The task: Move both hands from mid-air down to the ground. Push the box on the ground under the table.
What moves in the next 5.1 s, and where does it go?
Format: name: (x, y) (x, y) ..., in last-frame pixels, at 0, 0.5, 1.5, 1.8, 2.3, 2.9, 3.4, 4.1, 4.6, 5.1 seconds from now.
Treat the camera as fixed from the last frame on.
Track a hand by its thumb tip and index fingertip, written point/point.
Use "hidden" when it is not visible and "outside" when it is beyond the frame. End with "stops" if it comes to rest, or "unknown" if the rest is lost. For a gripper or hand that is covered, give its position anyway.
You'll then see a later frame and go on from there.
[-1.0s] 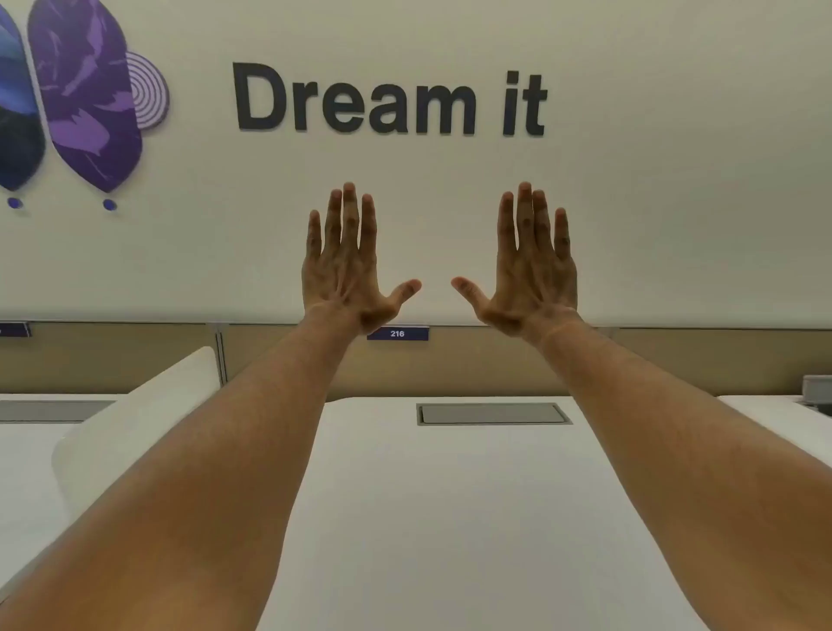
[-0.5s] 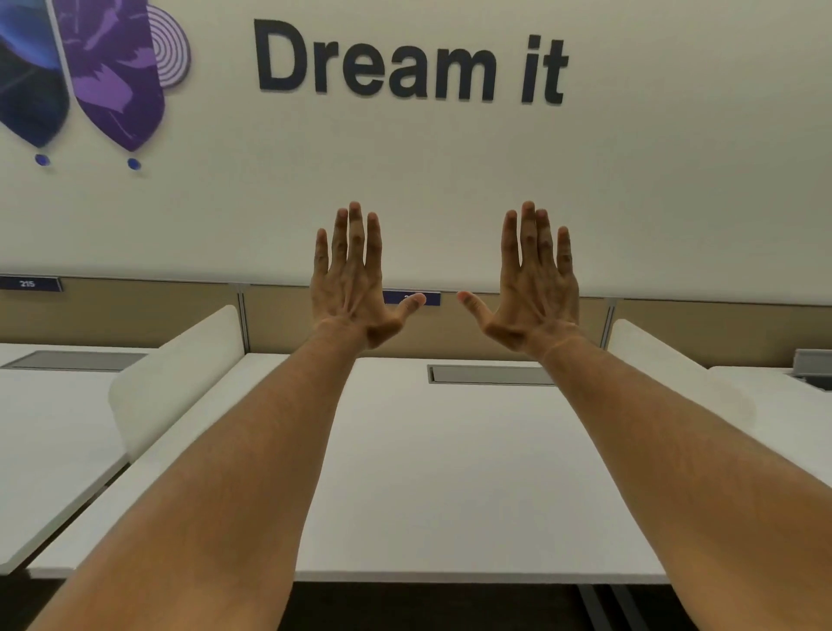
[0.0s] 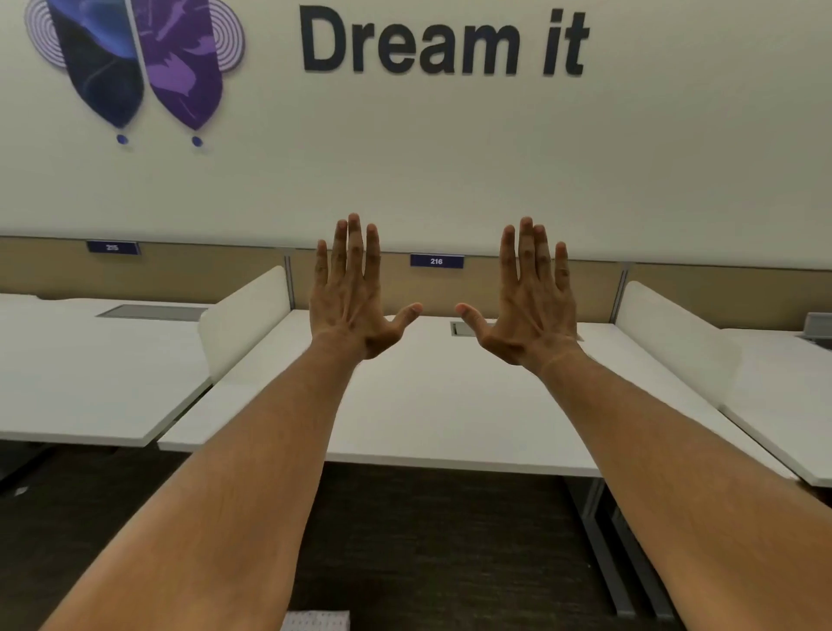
white box with pink hearts: (316, 622) (316, 622) (316, 622) (316, 622) (316, 622) outside outside (298, 627) (315, 572) (321, 548)
left hand: (419, 300)/(363, 221) (327, 384)/(263, 301) (175, 619)/(157, 543) outside/(185, 597) outside outside outside outside (277, 598)/(277, 597) (288, 561)/(287, 560)
right hand: (461, 304)/(514, 230) (371, 387)/(427, 304) (200, 613)/(268, 539) outside/(283, 584) outside outside outside outside (347, 592)/(346, 593) (349, 562)/(350, 561)

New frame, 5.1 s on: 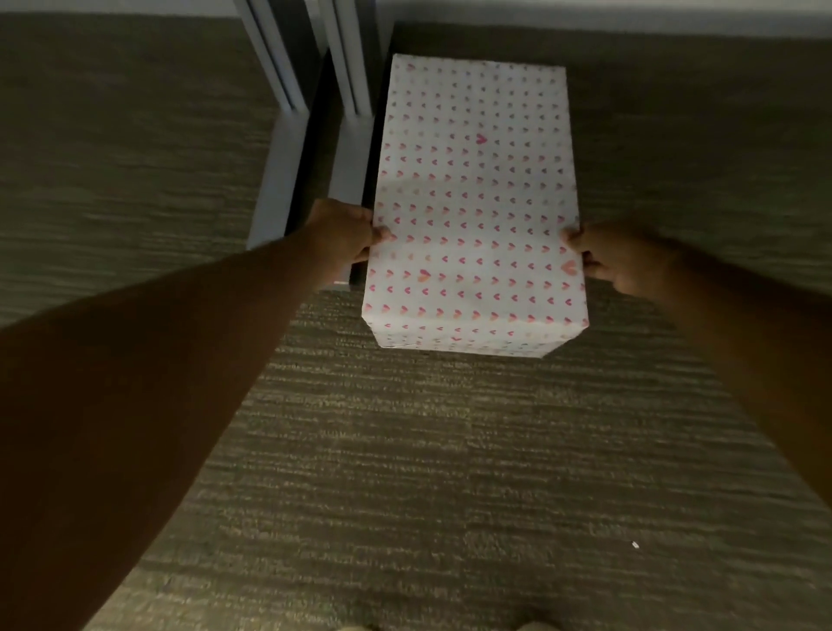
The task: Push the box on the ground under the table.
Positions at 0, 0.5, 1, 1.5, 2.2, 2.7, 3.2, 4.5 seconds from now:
white box with pink hearts: (477, 200) (479, 203) (479, 202) (482, 201) (482, 201) (482, 201) (479, 201) (434, 170)
left hand: (390, 229)/(385, 227) (400, 227)/(393, 220) (398, 224)/(390, 219) (451, 238)/(410, 148) (476, 236)/(432, 132) (445, 223)/(390, 166) (398, 213)/(389, 215) (356, 169)/(342, 173)
right hand: (560, 234)/(565, 233) (559, 224)/(561, 224) (563, 223)/(563, 225) (524, 227)/(580, 151) (515, 231)/(580, 139) (516, 229)/(584, 155) (546, 213)/(559, 219) (496, 176)/(506, 181)

